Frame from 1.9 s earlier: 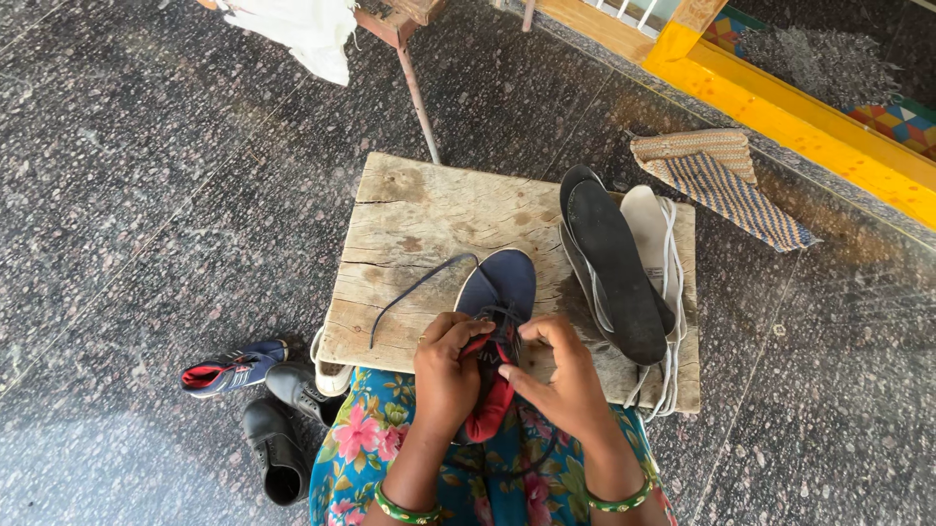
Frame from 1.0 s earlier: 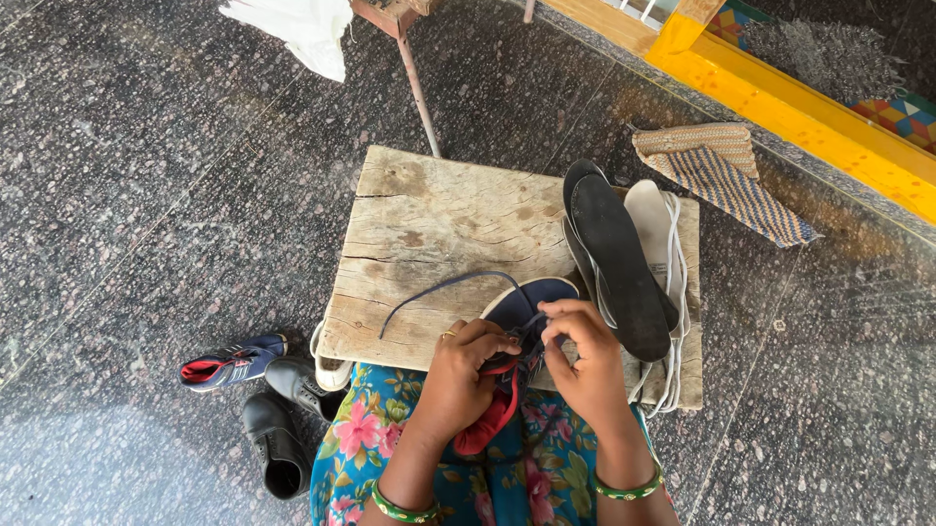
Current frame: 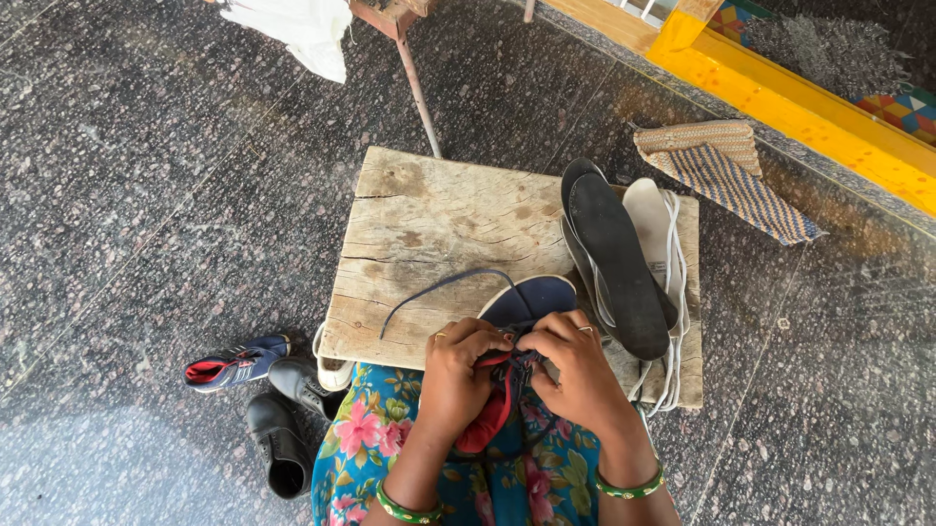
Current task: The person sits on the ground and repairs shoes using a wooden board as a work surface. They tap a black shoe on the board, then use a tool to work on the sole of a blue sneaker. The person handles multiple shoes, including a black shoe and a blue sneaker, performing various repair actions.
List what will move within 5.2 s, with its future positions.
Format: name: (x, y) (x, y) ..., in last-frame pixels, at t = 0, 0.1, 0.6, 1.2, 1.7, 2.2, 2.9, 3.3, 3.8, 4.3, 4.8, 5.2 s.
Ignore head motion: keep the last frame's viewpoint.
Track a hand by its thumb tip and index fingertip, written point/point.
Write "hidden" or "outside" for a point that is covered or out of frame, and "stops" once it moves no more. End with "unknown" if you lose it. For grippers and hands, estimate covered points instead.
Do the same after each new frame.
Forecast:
navy blue sneaker with red lining: (509, 358) (509, 358) (508, 356) (506, 355) (505, 350) (500, 348) (504, 345) (497, 341) (495, 337) (496, 341) (492, 340) (494, 348)
dark blue shoelace: (522, 330) (523, 330) (523, 327) (524, 330) (518, 324) (521, 318) (518, 341) (512, 347) (505, 340) (505, 340) (501, 382) (505, 424)
left hand: (486, 361)/(504, 346) (484, 362)/(504, 346) (482, 367)/(510, 351) (488, 363)/(508, 353) (491, 357)/(509, 340) (499, 356)/(513, 324) (493, 348)/(503, 317) (466, 360)/(486, 317) (467, 356)/(481, 312) (480, 357)/(484, 316) (470, 360)/(485, 318) (473, 363)/(491, 315)
right hand: (539, 373)/(526, 349) (537, 373)/(523, 349) (541, 370)/(523, 356) (529, 346)/(535, 342) (527, 336)/(526, 327) (534, 342)/(534, 336) (518, 358)/(522, 349) (529, 391)/(534, 394) (534, 461)/(537, 416) (494, 372)/(515, 364) (533, 463)/(531, 468) outside

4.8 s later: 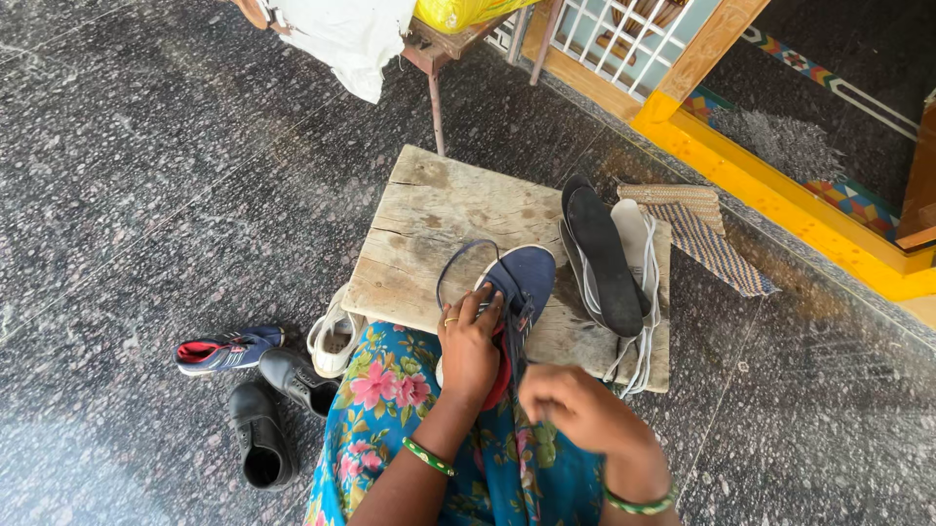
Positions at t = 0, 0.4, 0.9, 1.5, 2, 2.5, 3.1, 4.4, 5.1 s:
navy blue sneaker with red lining: (503, 316) (506, 320) (507, 326) (509, 330) (510, 329) (513, 329) stops
dark blue shoelace: (516, 336) (526, 355) (530, 361) (539, 359) (569, 367) (544, 333) (529, 322) (536, 307) (534, 320)
left hand: (481, 333)/(499, 295) (485, 334)/(506, 290) (490, 337)/(506, 289) (486, 339)/(505, 299) (490, 340)/(506, 303) (502, 340)/(507, 301) (508, 339)/(515, 308) (512, 346)/(531, 333) (504, 347)/(521, 339)
right hand: (539, 411)/(539, 411) (570, 497)/(580, 489) (567, 499)/(579, 483) (614, 463)/(615, 459) (733, 455)/(709, 451) (587, 330)/(603, 339) (536, 331)/(541, 316) (553, 346)/(539, 324) (553, 345)/(544, 330)

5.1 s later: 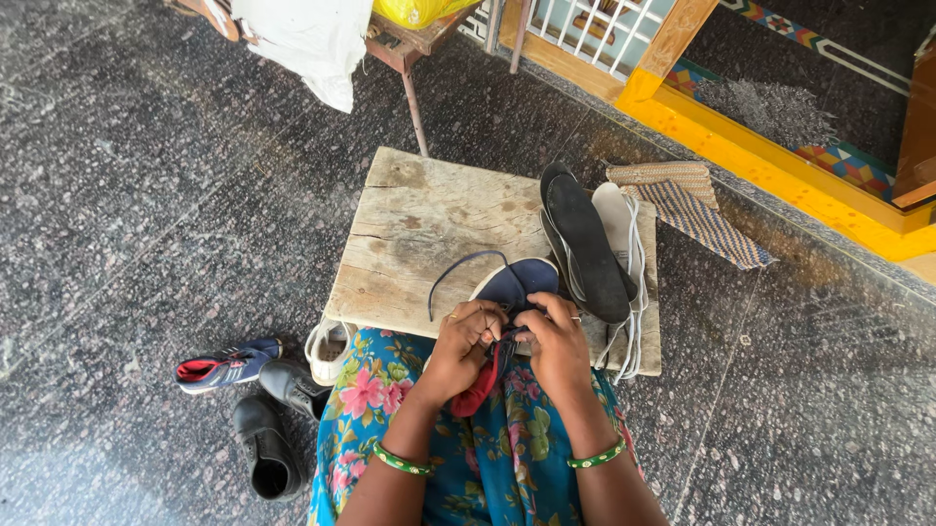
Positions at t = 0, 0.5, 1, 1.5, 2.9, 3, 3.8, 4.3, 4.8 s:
dark blue shoelace: (512, 314) (517, 305) (513, 314) (511, 317) (503, 316) (508, 319) (542, 342) (511, 316) (514, 310)
left hand: (483, 344)/(498, 335) (507, 344)/(505, 334) (507, 338)/(488, 347) (520, 369)/(498, 328) (494, 333)/(501, 331) (504, 344)/(499, 320) (527, 353)/(515, 342) (488, 321)/(491, 331) (494, 336)/(496, 314)
right hand: (534, 338)/(523, 324) (536, 338)/(525, 322) (526, 337)/(518, 319) (519, 336)/(529, 329) (515, 339)/(510, 333) (518, 335)/(518, 335) (674, 338)/(659, 331) (511, 358)/(517, 328) (531, 348)/(531, 341)

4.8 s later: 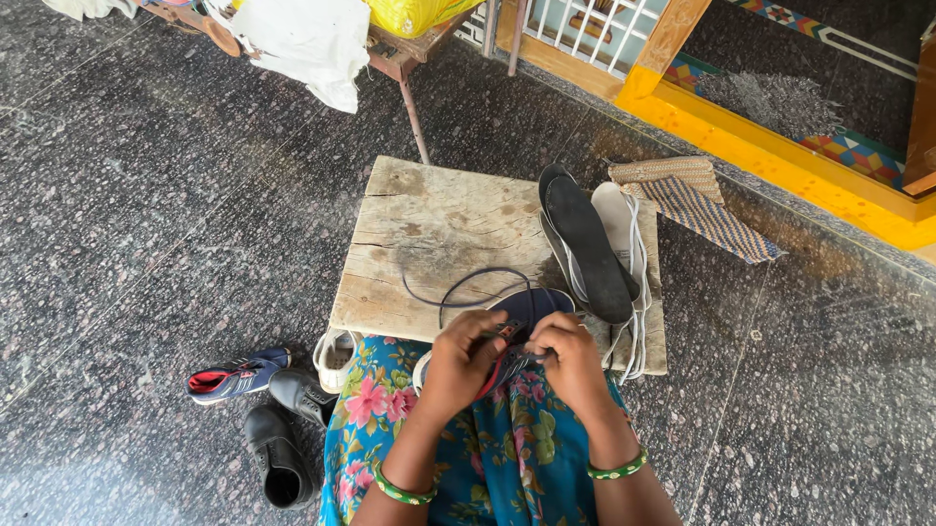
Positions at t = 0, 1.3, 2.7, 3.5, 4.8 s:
left hand: (499, 341)/(501, 318) (507, 347)/(513, 336) (492, 358)/(503, 337) stops
right hand: (538, 352)/(537, 345) (535, 361)/(538, 346) (516, 362)/(528, 349) (522, 330)/(529, 323) (578, 309)/(571, 315)

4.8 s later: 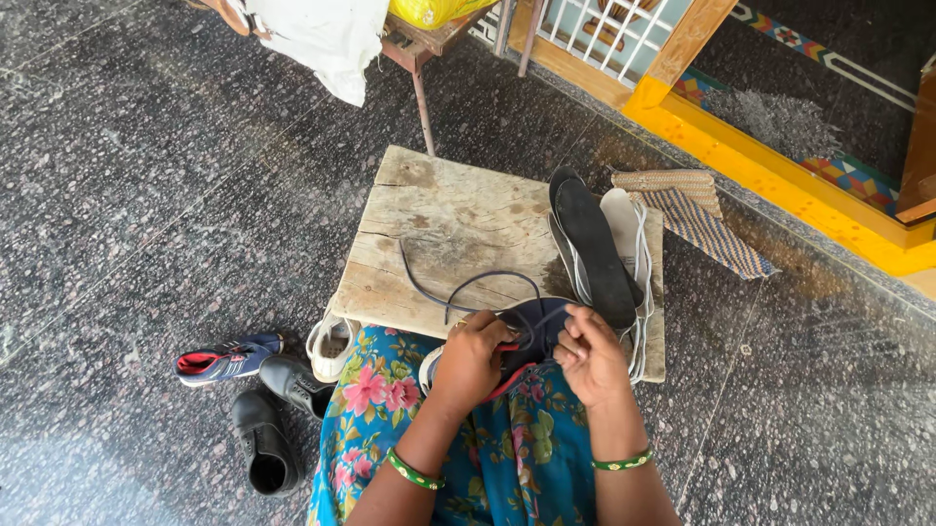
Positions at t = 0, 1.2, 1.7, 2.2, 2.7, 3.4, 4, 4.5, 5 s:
navy blue sneaker with red lining: (506, 345) (504, 348) (506, 348) (509, 351) (508, 352) (509, 349) (510, 345) (497, 323) (493, 325)
dark blue shoelace: (524, 314) (526, 312) (538, 332) (581, 336) (529, 329) (574, 345) (539, 318) (522, 299) (521, 297)
left hand: (491, 347)/(507, 336) (492, 349)/(507, 339) (491, 349)/(507, 338) (494, 350)/(512, 340) (494, 349)/(509, 341) (486, 344)/(505, 335) (492, 338)/(503, 328) (490, 329)/(503, 313) (516, 340)/(513, 318)
right hand: (583, 310)/(575, 316) (541, 337)/(528, 306) (576, 337)/(560, 326) (695, 332)/(702, 328) (536, 340)/(525, 333) (669, 315)/(674, 311) (545, 358)/(542, 341) (534, 338)/(523, 321) (529, 333)/(520, 321)

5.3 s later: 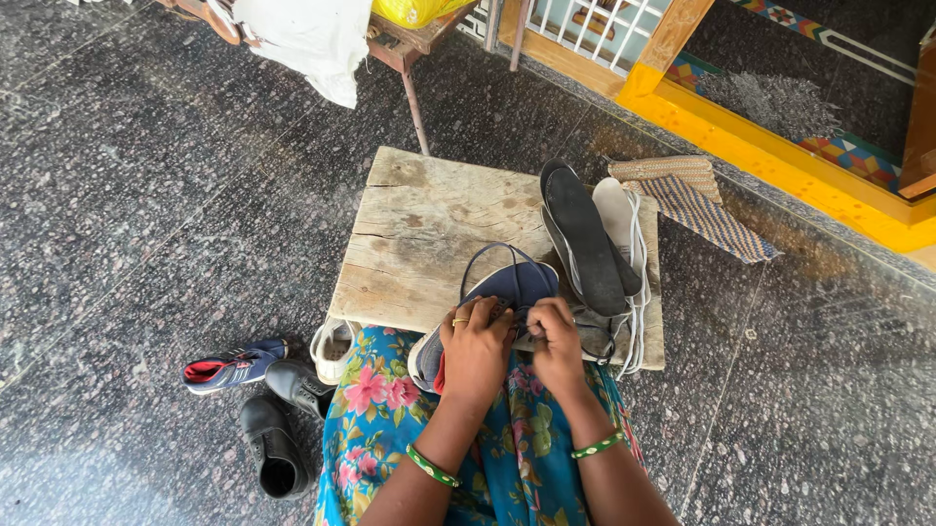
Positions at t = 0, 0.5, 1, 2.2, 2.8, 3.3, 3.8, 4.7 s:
dark blue shoelace: (519, 292) (553, 319) (589, 331) (544, 333) (531, 327) (559, 340) (817, 474) (648, 427)
left hand: (511, 332)/(509, 310) (509, 328)/(507, 307) (509, 328)/(507, 309) (508, 327)/(519, 300) (507, 325)/(504, 304) (511, 327)/(509, 311) (506, 327)/(504, 309) (451, 316)/(446, 300)
right hand: (545, 336)/(529, 321) (635, 332)/(634, 328) (803, 356)/(816, 370) (539, 349)/(550, 355) (531, 330)/(539, 309) (566, 332)/(567, 329) outside (603, 364)/(596, 352)

